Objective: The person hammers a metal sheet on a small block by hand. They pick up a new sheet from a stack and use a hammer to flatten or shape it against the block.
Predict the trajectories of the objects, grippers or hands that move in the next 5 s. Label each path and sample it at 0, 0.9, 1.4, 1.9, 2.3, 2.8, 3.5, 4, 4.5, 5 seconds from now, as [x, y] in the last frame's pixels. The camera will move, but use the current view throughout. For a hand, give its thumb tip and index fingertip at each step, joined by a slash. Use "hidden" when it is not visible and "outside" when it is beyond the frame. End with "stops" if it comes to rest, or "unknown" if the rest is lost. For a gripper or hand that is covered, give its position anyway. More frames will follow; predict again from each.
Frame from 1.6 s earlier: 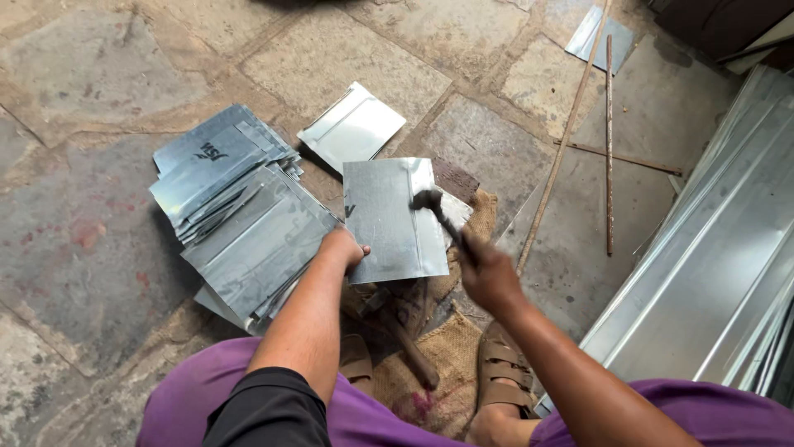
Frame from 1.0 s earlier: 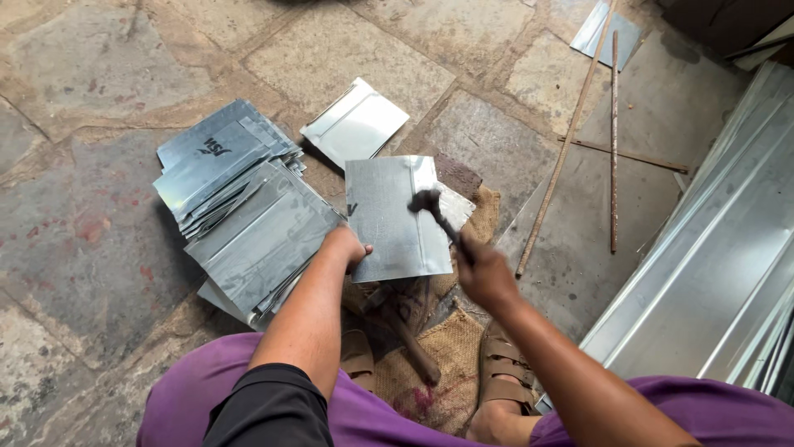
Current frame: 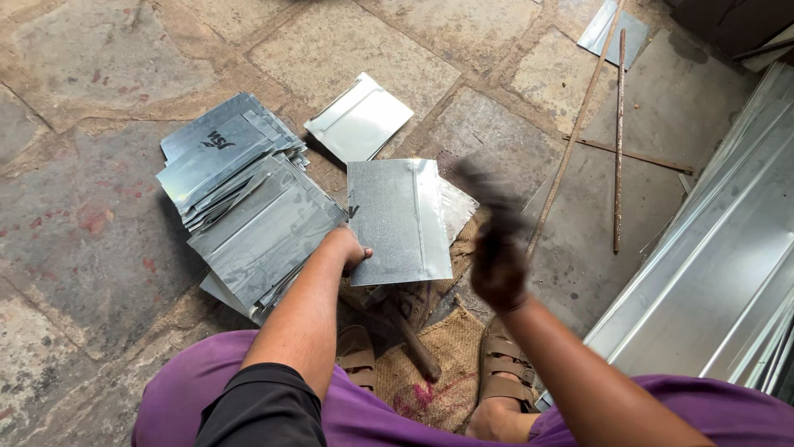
ball-peen hammer: [499, 217] [486, 154] [444, 188] [446, 208] [500, 200] [521, 169] [483, 193] [504, 170] [492, 154] [453, 193]
galvanized metal sheet with black mark: [398, 221] [396, 225] [396, 227] [398, 233] [398, 236] stops
left hand: [371, 253]/[338, 234] [373, 256]/[355, 250] [370, 262]/[349, 247] [368, 267]/[347, 211] [366, 267]/[344, 212] [366, 270]/[337, 217] [367, 271]/[336, 220] [371, 273]/[341, 229] [365, 278]/[341, 219] [369, 272]/[334, 216]
right hand: [475, 235]/[476, 219] [489, 193]/[488, 175] [456, 218]/[458, 219] [458, 243]/[457, 228] [485, 216]/[496, 191] [503, 201]/[517, 175] [473, 217]/[476, 190] [492, 206]/[497, 176] [489, 191]/[485, 177] [462, 221]/[467, 204]

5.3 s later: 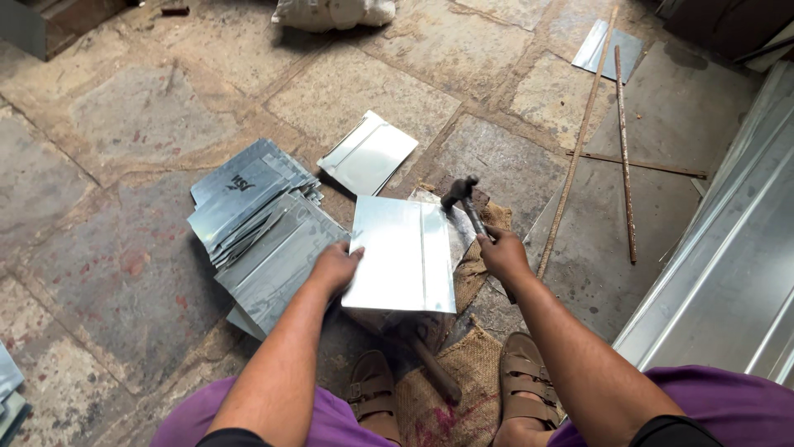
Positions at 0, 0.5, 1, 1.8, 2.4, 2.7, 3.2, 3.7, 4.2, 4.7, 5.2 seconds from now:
ball-peen hammer: [474, 217] [564, 178] [592, 151] [496, 249] [463, 265] [490, 214] [469, 223] [448, 240] [448, 250] [496, 222] [504, 204]
galvanized metal sheet with black mark: [399, 255] [446, 178] [411, 243] [401, 238] [397, 237] [401, 239] [402, 240] [405, 242] [407, 244] [408, 248] [410, 254]
left hand: [362, 250]/[349, 244] [397, 213]/[396, 204] [383, 249]/[363, 262] [392, 269]/[341, 245] [387, 267]/[339, 241] [388, 269]/[343, 236] [386, 270]/[344, 233] [387, 273]/[347, 233] [388, 275]/[350, 235] [388, 278]/[350, 237] [385, 285]/[353, 239]
right hand: [478, 236]/[484, 228] [574, 189]/[557, 203] [574, 177]/[568, 174] [495, 266]/[491, 256] [471, 281]/[470, 260] [487, 243]/[492, 220] [475, 251]/[478, 237] [463, 266]/[464, 241] [462, 263]/[462, 249] [479, 243]/[484, 216] [486, 227]/[500, 195]

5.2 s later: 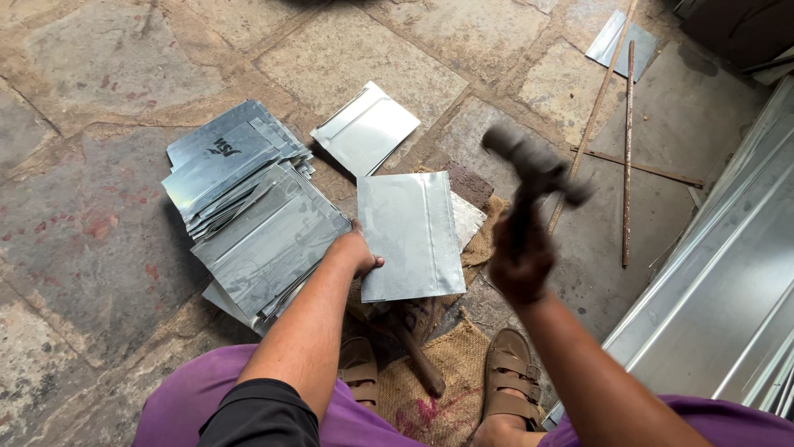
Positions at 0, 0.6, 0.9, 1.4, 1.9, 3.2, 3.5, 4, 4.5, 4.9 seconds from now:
ball-peen hammer: [526, 199] [497, 199] [476, 183] [455, 205] [451, 206] [455, 215] [457, 213] [469, 243] [457, 244] [454, 240]
galvanized metal sheet with black mark: [409, 236] [409, 240] [406, 243] [404, 249] [403, 254] outside outside stops
galvanized metal sheet with ridge: [272, 242] [272, 242] [272, 242] [272, 242] [272, 242] [272, 242] [272, 242] [272, 242] [272, 234] [277, 226]
left hand: [381, 265]/[352, 214] [380, 265]/[350, 214] [377, 268]/[348, 215] [376, 274]/[346, 220] [374, 278]/[344, 221] outside [230, 186]/[226, 192] [316, 256]/[296, 240] [331, 239]/[336, 235] [322, 226]/[331, 221]
right hand: [503, 221]/[523, 188] [485, 224]/[495, 195] [483, 218]/[486, 204] [464, 230]/[469, 211] [459, 230]/[463, 215] [447, 236]/[465, 210] [448, 237]/[468, 208] [461, 258]/[485, 227] [449, 243]/[477, 211] [448, 237]/[475, 204]

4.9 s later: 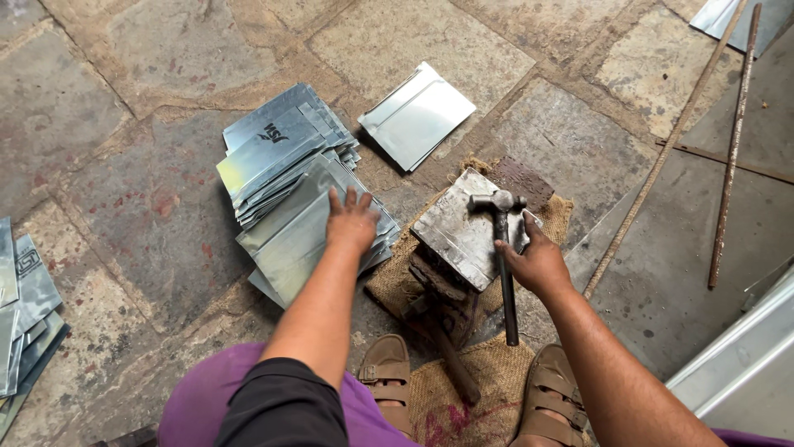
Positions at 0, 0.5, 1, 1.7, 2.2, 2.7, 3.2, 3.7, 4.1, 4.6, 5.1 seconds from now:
ball-peen hammer: [502, 246] [507, 249] [535, 217] [539, 226] [527, 215] [784, 228] [515, 267] [624, 308] [682, 191] [532, 249] [516, 271]
galvanized metal sheet with ridge: [315, 231] [306, 223] [468, 246] [441, 218] [434, 225] [426, 233] [420, 230] [424, 232] [421, 240] [427, 244] [431, 241]
left hand: [366, 221]/[376, 216] [262, 154]/[248, 158] [372, 207]/[349, 184] [396, 204]/[384, 202] unknown
right hand: [495, 243]/[530, 207] [505, 240]/[528, 214] [518, 225]/[493, 223] [534, 236]/[546, 228] [517, 255]/[520, 256] [641, 287]/[659, 274] [536, 313]/[538, 300] [569, 317]/[568, 309] [620, 281]/[622, 275] [541, 310]/[544, 294] [539, 319]/[539, 297]

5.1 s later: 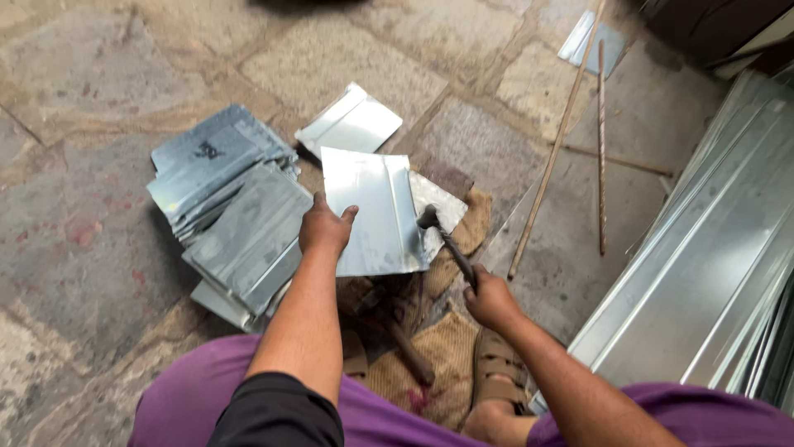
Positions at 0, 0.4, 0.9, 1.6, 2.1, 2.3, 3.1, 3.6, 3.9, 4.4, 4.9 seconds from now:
ball-peen hammer: [448, 242] [697, 202] [511, 156] [592, 120] [456, 211] [588, 137] [682, 217] [536, 122] [494, 197] [552, 137] [500, 128]
galvanized metal sheet with ridge: [373, 212] [376, 216] [375, 220] [376, 226] [374, 227] [375, 230] [376, 236] stops
left hand: [357, 211]/[325, 201] [358, 214]/[326, 204] [358, 218]/[325, 203] [360, 223]/[330, 200] [358, 225]/[327, 205] [359, 229]/[324, 206] [359, 236]/[328, 211] [361, 236]/[330, 211] [365, 251]/[328, 213] stops
right hand: [472, 280]/[469, 263] [570, 233]/[576, 222] [506, 223]/[505, 217] [543, 197]/[542, 198] [471, 259]/[470, 253] [527, 208]/[527, 208] [527, 207]/[531, 200] [526, 191]/[513, 189] [485, 222]/[484, 228] [522, 196]/[511, 199] [503, 190]/[492, 203]

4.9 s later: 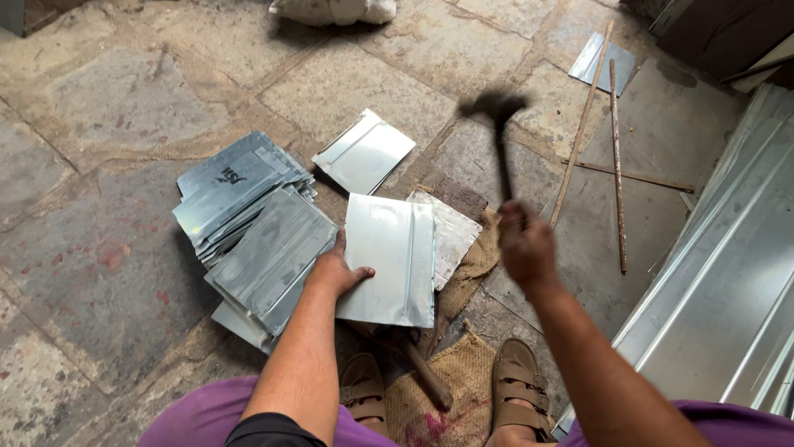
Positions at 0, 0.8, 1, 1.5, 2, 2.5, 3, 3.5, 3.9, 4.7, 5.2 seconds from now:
ball-peen hammer: [501, 151] [627, 126] [550, 196] [546, 141] [515, 139] [456, 208] [451, 245] [536, 210] [506, 158] [549, 158] [500, 160]
right hand: [507, 212]/[497, 224] [582, 195]/[579, 163] [505, 221]/[506, 203] [514, 201]/[524, 178] [513, 204]/[516, 187] [469, 247]/[471, 228] [467, 267]/[467, 248] [507, 237]/[515, 219] [510, 215]/[515, 196] [522, 214]/[542, 187] [502, 214]/[508, 190]

